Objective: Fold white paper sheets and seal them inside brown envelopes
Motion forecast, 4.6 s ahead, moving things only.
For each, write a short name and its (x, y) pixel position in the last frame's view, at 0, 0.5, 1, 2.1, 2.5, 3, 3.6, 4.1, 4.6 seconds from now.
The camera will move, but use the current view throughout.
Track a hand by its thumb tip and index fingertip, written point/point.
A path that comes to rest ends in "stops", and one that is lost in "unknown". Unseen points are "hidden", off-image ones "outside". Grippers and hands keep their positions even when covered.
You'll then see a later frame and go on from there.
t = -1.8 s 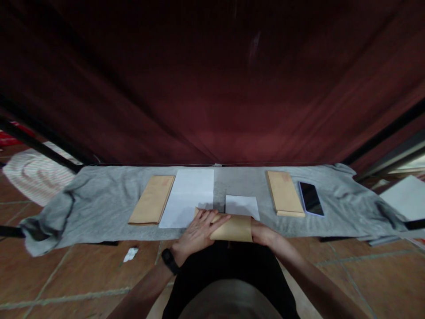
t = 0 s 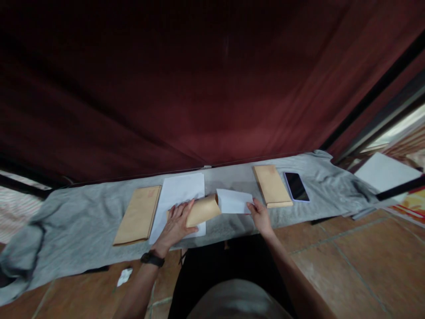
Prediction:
brown envelope: (199, 213) (203, 213) (212, 213) (226, 201) (229, 197) stops
left hand: (194, 226)/(194, 201) (199, 227)/(198, 201) (209, 226)/(213, 201) (229, 204)/(227, 203) (229, 201)/(228, 198) (231, 201)/(228, 198) (228, 198)/(223, 193) (240, 190)/(238, 181) (242, 198)/(241, 189)
right hand: (248, 203)/(246, 203) (240, 207)/(239, 212) (230, 208)/(226, 214) (245, 208)/(241, 213) (245, 210)/(244, 214) (244, 212)/(246, 219) (242, 216)/(238, 205) (242, 217)/(238, 205) (248, 216)/(242, 204)

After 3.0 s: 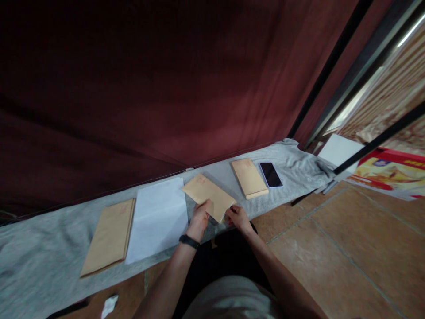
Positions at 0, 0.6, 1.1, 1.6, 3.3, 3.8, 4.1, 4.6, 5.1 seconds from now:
left hand: (211, 201)/(207, 198) (207, 198)/(202, 194) (219, 188)/(216, 180) (221, 196)/(219, 188) unknown
right hand: (224, 209)/(227, 216) (223, 214)/(218, 204) (223, 214)/(218, 204) (228, 212)/(222, 202) (226, 216)/(222, 209) (226, 218)/(221, 209) (228, 215)/(221, 209) (217, 199)/(211, 192) (208, 193)/(204, 184)

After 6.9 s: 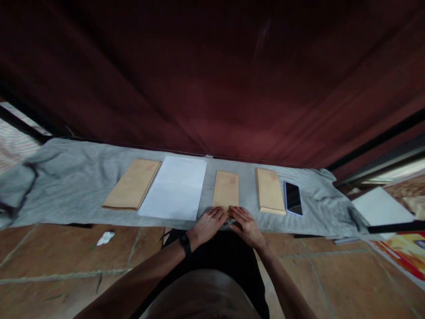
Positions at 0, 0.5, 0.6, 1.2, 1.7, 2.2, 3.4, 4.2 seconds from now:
left hand: (219, 221)/(226, 217) (231, 200)/(234, 191) (234, 197)/(236, 188) (236, 196)/(239, 187) (222, 214)/(227, 206) (220, 220)/(227, 211) (217, 233)/(218, 215) (215, 213)/(214, 198)
right hand: (231, 226)/(227, 212) (233, 221)/(229, 214) (233, 221)/(229, 214) (233, 220)/(229, 214) (233, 218)/(231, 216) (224, 231)/(223, 216) (221, 231)/(221, 216) (230, 225)/(229, 214)

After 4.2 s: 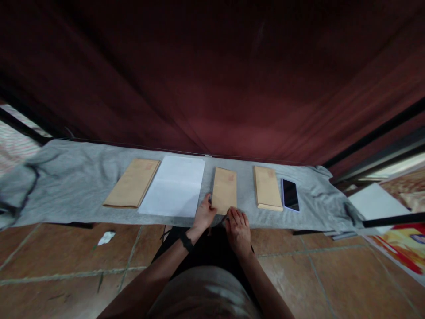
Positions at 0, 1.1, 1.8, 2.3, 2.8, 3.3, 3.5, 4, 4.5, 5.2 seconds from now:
left hand: (214, 210)/(212, 195) (213, 204)/(218, 192) (234, 198)/(236, 188) (231, 181)/(233, 171) (231, 187)/(235, 179) (231, 204)/(236, 195) (231, 212)/(237, 203) (229, 229)/(233, 210) (226, 229)/(228, 211) (218, 229)/(220, 211)

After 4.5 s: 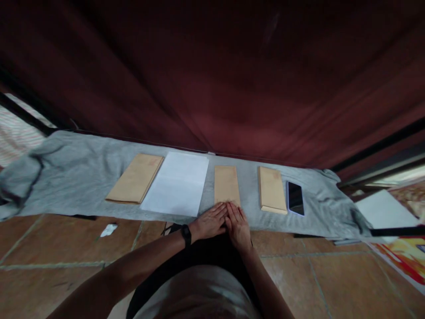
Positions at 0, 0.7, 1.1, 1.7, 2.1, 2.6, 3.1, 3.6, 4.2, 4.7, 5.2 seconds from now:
left hand: (228, 229)/(231, 212) (220, 229)/(223, 211) (224, 228)/(225, 211) (226, 225)/(228, 209) (227, 225)/(228, 209) (227, 225)/(227, 209) (227, 226)/(230, 209) (228, 226)/(229, 210) (227, 224)/(228, 211) (231, 211)/(233, 200) (238, 188)/(237, 177)
right hand: (227, 220)/(226, 205) (236, 218)/(234, 207) (228, 206)/(226, 194) (229, 186)/(230, 176) (229, 179)/(231, 171) (218, 180)/(218, 171) (221, 175)/(227, 168) (226, 187)/(233, 178) (231, 211)/(234, 198) (233, 221)/(231, 209) (234, 220)/(231, 208)

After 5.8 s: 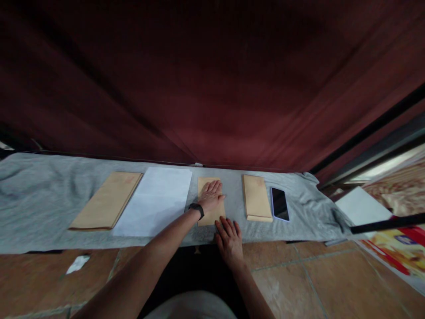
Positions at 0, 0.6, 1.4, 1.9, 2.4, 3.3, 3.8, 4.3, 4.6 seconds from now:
left hand: (224, 196)/(223, 184) (219, 217)/(223, 207) (209, 238)/(214, 224) (209, 218)/(209, 220) (209, 220)/(206, 218) (208, 219)/(204, 218) (211, 222)/(207, 221) (212, 221)/(207, 221) (202, 222)/(202, 219)
right hand: (219, 234)/(215, 222) (221, 235)/(216, 225) (220, 218)/(223, 219) (220, 222)/(223, 222) (223, 222)/(226, 221) (222, 233)/(224, 219) (228, 231)/(226, 216) (231, 223)/(230, 219) (224, 223)/(227, 220)

